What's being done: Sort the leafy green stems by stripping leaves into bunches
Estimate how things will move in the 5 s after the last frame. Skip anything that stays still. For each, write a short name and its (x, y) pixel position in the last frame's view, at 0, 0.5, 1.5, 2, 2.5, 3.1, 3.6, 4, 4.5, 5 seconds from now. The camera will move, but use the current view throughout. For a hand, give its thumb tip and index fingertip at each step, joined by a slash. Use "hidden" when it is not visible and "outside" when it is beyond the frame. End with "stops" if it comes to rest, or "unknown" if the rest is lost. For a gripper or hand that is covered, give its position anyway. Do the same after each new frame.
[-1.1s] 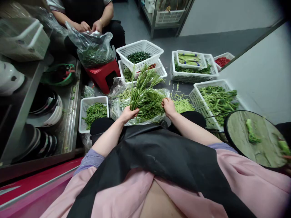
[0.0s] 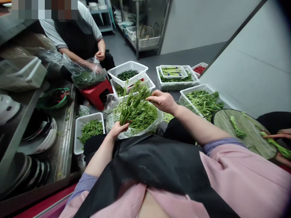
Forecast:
bunch of leafy green stems: (130, 105) (126, 105) (125, 105) (129, 106) (127, 106) (128, 107) (126, 107) (121, 106) (130, 106) (135, 109)
handful of green leaves: (152, 99) (156, 105) (157, 119) (159, 126) (162, 115) (140, 124) (149, 119) (144, 125) (144, 127) (146, 127)
right hand: (149, 101)/(146, 99) (153, 108)/(153, 108) (149, 113)/(152, 113) (145, 121)/(148, 122) (152, 108)/(155, 110) (136, 125)/(137, 126) (142, 118)/(144, 118) (141, 127)/(141, 125) (131, 114)/(137, 115) (135, 119)/(139, 119)

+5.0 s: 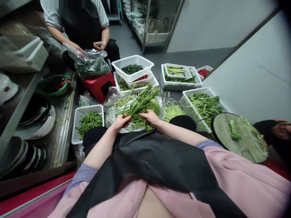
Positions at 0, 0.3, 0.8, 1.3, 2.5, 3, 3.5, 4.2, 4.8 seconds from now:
bunch of leafy green stems: (139, 103) (138, 102) (140, 105) (138, 105) (119, 94) (128, 100) (118, 95) (124, 99) (132, 102)
handful of green leaves: (148, 122) (160, 107) hidden hidden hidden hidden hidden hidden (160, 112)
left hand: (132, 116)/(133, 119) (133, 118)/(132, 119) (132, 116)/(129, 119) (134, 118)/(129, 119) (120, 113)/(118, 115) (125, 117)/(121, 118) (119, 114)/(116, 117) (123, 115)/(120, 117) (129, 116)/(124, 118)
right hand: (138, 114)/(142, 114) (154, 108)/(152, 106) (151, 109)/(149, 108) (146, 113)/(144, 114) (145, 120)/(143, 115) (155, 97)/(151, 98) (153, 116)/(153, 117) (149, 104)/(144, 103) (158, 103)/(157, 106)

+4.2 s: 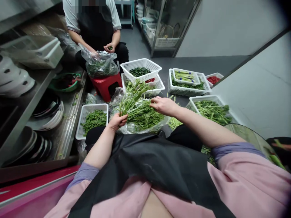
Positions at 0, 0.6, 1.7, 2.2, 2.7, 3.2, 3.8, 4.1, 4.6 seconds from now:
bunch of leafy green stems: (130, 100) (138, 104) (142, 109) (147, 108) (148, 109) (146, 109) (140, 115) (142, 112) (148, 105)
handful of green leaves: hidden (165, 117) (155, 119) (155, 126) (155, 130) (170, 113) (94, 112) hidden hidden
left hand: (129, 116)/(125, 118) (134, 117)/(129, 118) (139, 119)/(133, 119) (141, 122)/(136, 122) (141, 123)/(138, 123) (139, 121)/(138, 122) (140, 124)/(139, 122) (138, 119)/(138, 121) (138, 115)/(140, 121)
right hand: (155, 108)/(150, 106) (164, 107)/(163, 110) (153, 115)/(153, 117) (141, 125)/(143, 126) (141, 125)/(142, 127) (167, 109)/(166, 110) (92, 85)/(96, 89) (126, 88)/(125, 88) (160, 111)/(159, 110)

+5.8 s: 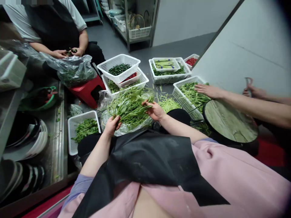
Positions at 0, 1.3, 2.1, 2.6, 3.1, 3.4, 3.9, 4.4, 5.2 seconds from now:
left hand: (120, 116)/(119, 119) (122, 122)/(118, 125) (123, 123)/(121, 124) (122, 123)/(120, 125) (122, 123)/(118, 126) (122, 123)/(119, 126) (121, 123)/(117, 128) (120, 124)/(119, 125) (125, 123)/(123, 125)
right hand: (145, 103)/(144, 102) (147, 104)/(146, 104) (150, 98)/(148, 96) (143, 105)/(143, 105) unknown

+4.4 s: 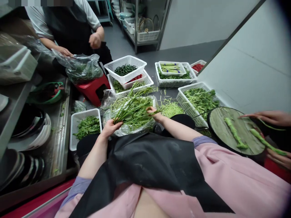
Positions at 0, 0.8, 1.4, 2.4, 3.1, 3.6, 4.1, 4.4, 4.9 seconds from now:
bunch of leafy green stems: (130, 108) (137, 109) (138, 111) (138, 113) stops
left hand: (124, 123)/(122, 124) (128, 123)/(126, 124) (130, 125)/(125, 128) (130, 127)/(126, 130) (131, 129)/(125, 132) (129, 128)/(128, 129) (129, 128)/(129, 129) (127, 127)/(126, 128) (126, 126)/(127, 129)
right hand: (147, 109)/(148, 110) (157, 108)/(156, 106) (159, 112)/(156, 109) (147, 111)/(145, 112) (150, 117)/(150, 117) (159, 92)/(162, 94) (209, 66)/(203, 76) (164, 96)/(164, 94) (161, 104)/(156, 103)

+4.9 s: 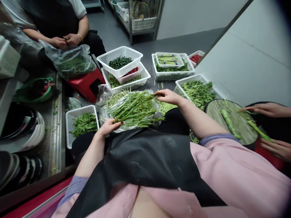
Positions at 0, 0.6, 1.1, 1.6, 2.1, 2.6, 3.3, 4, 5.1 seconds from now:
right hand: (157, 99)/(152, 97) (150, 98)/(151, 102) (156, 86)/(156, 89) (145, 109)/(143, 108) (145, 100)/(143, 103) unknown

